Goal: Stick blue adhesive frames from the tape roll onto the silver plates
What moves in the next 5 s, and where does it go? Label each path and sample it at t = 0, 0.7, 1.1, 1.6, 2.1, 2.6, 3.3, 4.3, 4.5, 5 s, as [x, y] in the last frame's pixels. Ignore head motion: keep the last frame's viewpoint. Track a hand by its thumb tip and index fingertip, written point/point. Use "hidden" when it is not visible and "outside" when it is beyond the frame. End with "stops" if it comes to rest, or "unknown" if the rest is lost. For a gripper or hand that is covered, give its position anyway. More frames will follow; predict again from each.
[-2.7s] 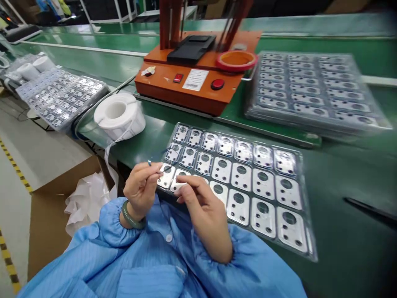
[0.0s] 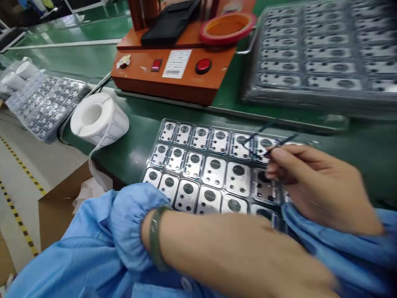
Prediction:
blue adhesive frame: [267, 142] [231, 165] [226, 169] [221, 172] [218, 173] stops
right hand: [269, 151]/[273, 153] [238, 172]/[238, 177] [234, 174]/[235, 180] [231, 176]/[229, 182] [225, 179]/[226, 189] [225, 180]/[225, 189] [226, 179]/[224, 189] [228, 182]/[225, 187] stops

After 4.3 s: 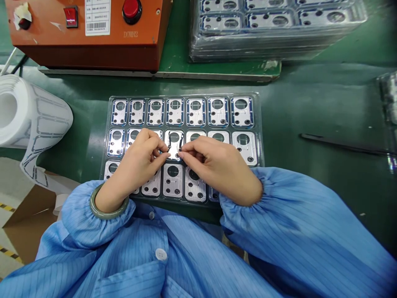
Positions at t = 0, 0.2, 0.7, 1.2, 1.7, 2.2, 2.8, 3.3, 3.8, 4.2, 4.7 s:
silver plate with holes: [174, 145] [174, 145] [174, 145] [174, 145] [174, 145] [176, 137] [182, 134] [177, 138] [168, 150] [166, 153] [163, 156]
blue adhesive frame: [174, 145] [174, 145] [174, 145] [174, 145] [174, 144] [176, 138] [183, 134] [177, 139] [168, 151] [166, 154] [162, 156]
left hand: [164, 154]/[165, 152] [164, 155]/[165, 153] [165, 155]/[167, 152] [165, 155]/[167, 153] [164, 155]/[167, 153] [165, 149]/[165, 146] [164, 142]/[172, 134] [166, 145]/[165, 145] [158, 147]/[160, 151] [153, 145]/[159, 153] [148, 144]/[157, 152]
right hand: [184, 152]/[183, 156] [184, 152]/[183, 156] [184, 151]/[184, 155] [185, 151]/[185, 156] [181, 156]/[183, 153] [182, 152]/[186, 147] [187, 154]/[191, 149] [183, 160]/[185, 157] [177, 168]/[179, 167] [176, 168]/[178, 169] [177, 173]/[174, 171]

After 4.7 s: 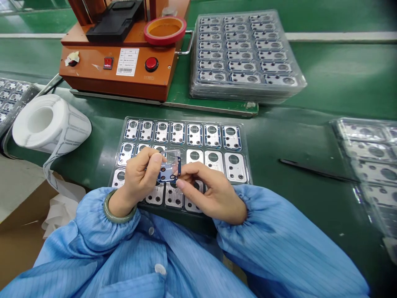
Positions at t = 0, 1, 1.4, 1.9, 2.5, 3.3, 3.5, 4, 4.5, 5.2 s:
silver plate with holes: [169, 166] [164, 165] [169, 172] [176, 184] [174, 189] [176, 183] [169, 165] [169, 160] [168, 156] [174, 158]
blue adhesive frame: [169, 166] [164, 165] [169, 172] [176, 184] [174, 189] [176, 183] [169, 165] [169, 160] [168, 156] [174, 158]
left hand: [159, 155]/[164, 163] [156, 153]/[161, 163] [162, 156]/[163, 168] [168, 165]/[169, 176] [172, 171]/[168, 179] [168, 166]/[167, 174] [159, 153]/[160, 160] [159, 150]/[159, 155] [158, 146]/[158, 153] [166, 152]/[171, 156]
right hand: [180, 181]/[177, 180] [173, 178]/[173, 182] [177, 172]/[181, 183] [183, 170]/[189, 184] [180, 177]/[186, 191] [181, 169]/[187, 182] [182, 168]/[182, 177] [179, 173]/[181, 174] [179, 172]/[178, 158] [175, 169]/[172, 167]

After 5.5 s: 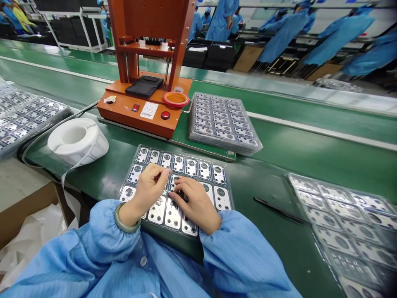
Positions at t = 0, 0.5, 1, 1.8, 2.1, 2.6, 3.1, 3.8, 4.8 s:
blue adhesive frame: hidden hidden hidden [66, 181] [61, 179] [51, 178] [101, 181] [187, 187] [198, 189]
white tape roll backing strip: [66, 175] [66, 175] [66, 175] [62, 186] [58, 182] [50, 182] [65, 172] stops
left hand: [166, 170]/[170, 175] [139, 177]/[146, 174] unknown
right hand: [172, 193]/[174, 193] [177, 188]/[177, 188] [162, 202]/[159, 202] [140, 207]/[134, 208] [141, 207]/[135, 209] [144, 212]/[142, 214] [158, 215]/[155, 212] [203, 199]/[194, 198] [205, 199]/[202, 203]

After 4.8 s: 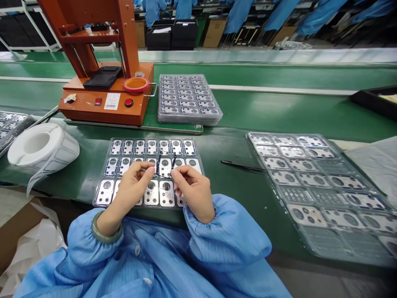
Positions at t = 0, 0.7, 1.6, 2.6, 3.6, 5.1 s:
left hand: [154, 168]/[154, 166] [164, 168]/[162, 172] [165, 169]/[165, 174] [161, 169]/[162, 173] [161, 170]/[163, 172] [160, 173]/[161, 172]

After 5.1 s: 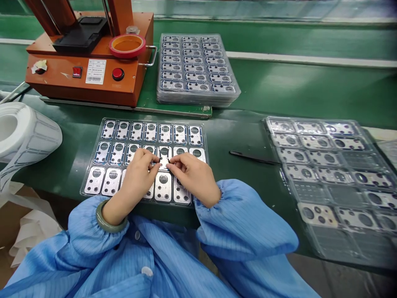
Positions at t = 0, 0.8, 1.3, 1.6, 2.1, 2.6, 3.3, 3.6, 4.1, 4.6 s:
silver plate with holes: [164, 157] [167, 152] [169, 151] [171, 152] [170, 153] [166, 156] [160, 163] [159, 164] [157, 166] [157, 169]
blue adhesive frame: [164, 157] [167, 152] [169, 151] [171, 152] [170, 153] [166, 156] [160, 163] [159, 164] [157, 166] [157, 169]
left hand: [157, 164]/[157, 163] [159, 160]/[160, 159] [161, 161]/[159, 158] [160, 164]/[158, 157] [163, 163]/[160, 151] [161, 159]/[158, 157] [153, 157]/[153, 163] [150, 156]/[154, 160] [147, 155]/[154, 161] [148, 155]/[150, 166]
right hand: [170, 164]/[170, 164] [173, 163]/[175, 161] [174, 163]/[175, 163] [176, 164]/[177, 165] [173, 165]/[176, 164] [171, 168]/[174, 167] [168, 173]/[169, 173] [167, 175]/[169, 173] [166, 176]/[167, 176] [168, 177]/[166, 179]

